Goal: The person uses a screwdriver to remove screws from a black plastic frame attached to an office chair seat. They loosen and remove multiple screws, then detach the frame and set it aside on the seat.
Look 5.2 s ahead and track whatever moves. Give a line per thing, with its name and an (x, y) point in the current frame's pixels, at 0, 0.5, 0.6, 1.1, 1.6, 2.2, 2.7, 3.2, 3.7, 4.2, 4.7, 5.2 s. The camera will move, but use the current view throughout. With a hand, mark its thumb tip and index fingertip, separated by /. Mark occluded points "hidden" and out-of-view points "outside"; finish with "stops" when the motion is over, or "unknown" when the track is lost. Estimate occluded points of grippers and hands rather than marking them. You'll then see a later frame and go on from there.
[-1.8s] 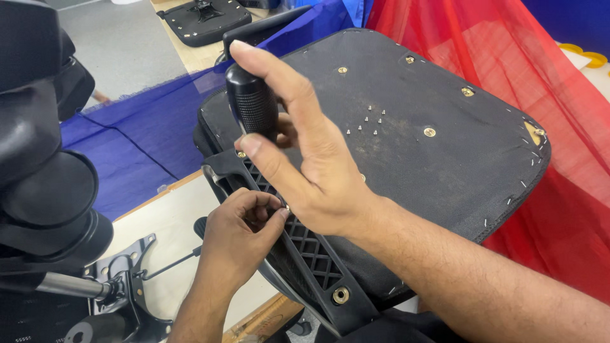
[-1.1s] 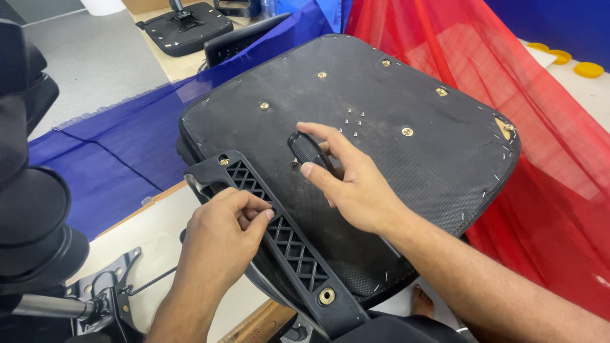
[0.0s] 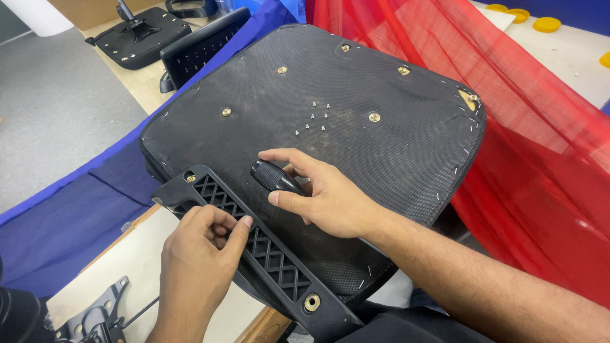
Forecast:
left hand: (250, 221)/(236, 235) (246, 223)/(237, 231) (249, 221)/(236, 236) (248, 223)/(235, 234) (252, 225)/(239, 232) (252, 232)/(247, 230) (254, 228)/(248, 230) (259, 227)/(243, 238) (262, 225)/(247, 223) (255, 226)/(249, 224) (260, 221)/(239, 226) (257, 222)/(250, 219)

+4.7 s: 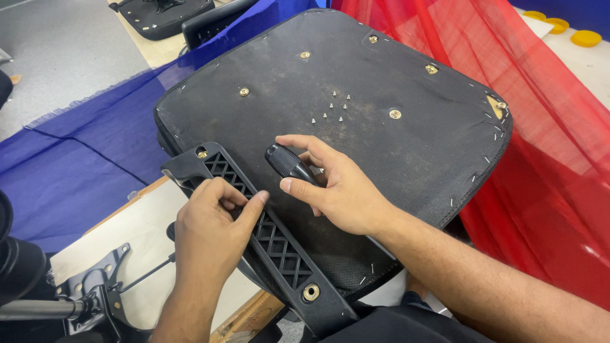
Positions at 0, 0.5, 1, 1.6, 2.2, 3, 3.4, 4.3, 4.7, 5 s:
black-handled screwdriver: (307, 182) (307, 182) (308, 182) (311, 181) (310, 181) (312, 180) (311, 180) (353, 160) (358, 158) (350, 149)
long metal bolt: (252, 201) (250, 204) (254, 202) (253, 201) (253, 200) (252, 203) (253, 201) (251, 175) (295, 136) (288, 144)
left hand: (262, 203)/(241, 206) (260, 203)/(253, 200) (259, 206)/(251, 207) (264, 203)/(256, 197) (265, 206)/(248, 203) (263, 209)/(255, 193) (266, 206)/(248, 208) (263, 178)/(251, 180) (302, 116)/(291, 108) (205, 148)/(195, 137)
right hand: (283, 188)/(278, 141) (285, 187)/(278, 141) (284, 189)/(277, 141) (288, 186)/(279, 141) (287, 186)/(278, 141) (289, 184)/(280, 139) (289, 185)/(280, 139) (370, 104)/(335, 100) (370, 120)/(354, 95) (357, 110)/(345, 93)

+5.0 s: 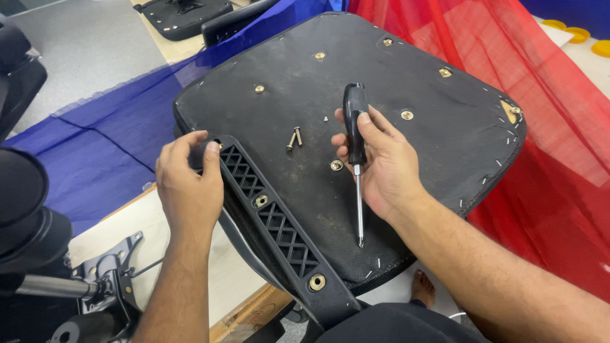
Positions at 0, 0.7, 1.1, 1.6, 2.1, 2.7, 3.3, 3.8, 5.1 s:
black-handled screwdriver: (356, 151) (190, 82) (180, 75) (173, 78) (157, 83) (163, 77) (167, 83) (170, 84) (167, 78)
left hand: (218, 144)/(209, 134) (203, 160)/(197, 153) (202, 158)/(203, 153) (207, 158)/(206, 153) (204, 157)/(207, 148) (194, 146)/(196, 131) (208, 139)/(202, 140) (207, 143)/(201, 142) (212, 132)/(198, 136)
right hand: (365, 112)/(354, 96) (172, 79)/(187, 24) (165, 70)/(176, 26) (160, 86)/(166, 9) (137, 74)/outside (147, 51)/outside (151, 99)/(156, 4) (143, 107)/(143, 87) (143, 97)/(148, 88)

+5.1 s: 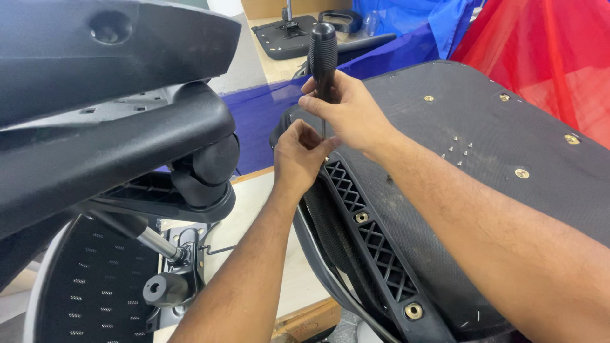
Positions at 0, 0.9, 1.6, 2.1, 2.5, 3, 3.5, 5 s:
black-handled screwdriver: (324, 88) (320, 84) (336, 91) (334, 91) (350, 74) (441, 152) (458, 182) (423, 246)
long metal bolt: (325, 158) (324, 156) (325, 160) (324, 160) (327, 154) (323, 157) (331, 139) (392, 155)
left hand: (333, 139)/(318, 141) (334, 137)/(325, 140) (338, 141)/(325, 141) (335, 136)/(326, 130) (332, 160)/(322, 152) (327, 161)/(320, 162) (342, 138)/(329, 143) (369, 218)/(330, 200)
right hand: (303, 100)/(306, 94) (305, 103)/(309, 96) (303, 96)/(308, 93) (307, 95)/(310, 85) (326, 71)/(326, 74) (418, 135)/(411, 134) (443, 164)/(429, 163) (389, 263)/(392, 236)

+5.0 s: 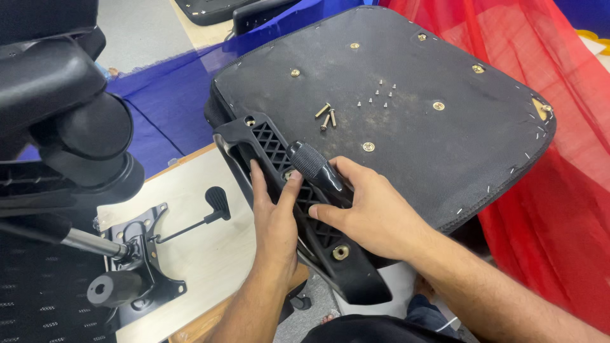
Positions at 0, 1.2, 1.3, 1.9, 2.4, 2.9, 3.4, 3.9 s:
black-handled screwdriver: (338, 192) outside outside outside (544, 56) (525, 72) (525, 68) (458, 98)
black plastic armrest frame: (289, 177) (531, 286) outside (526, 104) (392, 42) (380, 47) (378, 39) (381, 46)
left hand: (294, 176)/(261, 165) (607, 269)/(536, 177) outside (500, 130)/(536, 77) (380, 67)/(391, 39) (374, 73)/(377, 43) (375, 33)/(372, 3) (340, 107)/(342, 96)
right hand: (308, 213)/(312, 188) outside outside outside (522, 44)/(514, 47) (509, 52)/(497, 61) (509, 50)/(500, 55) (451, 96)/(426, 89)

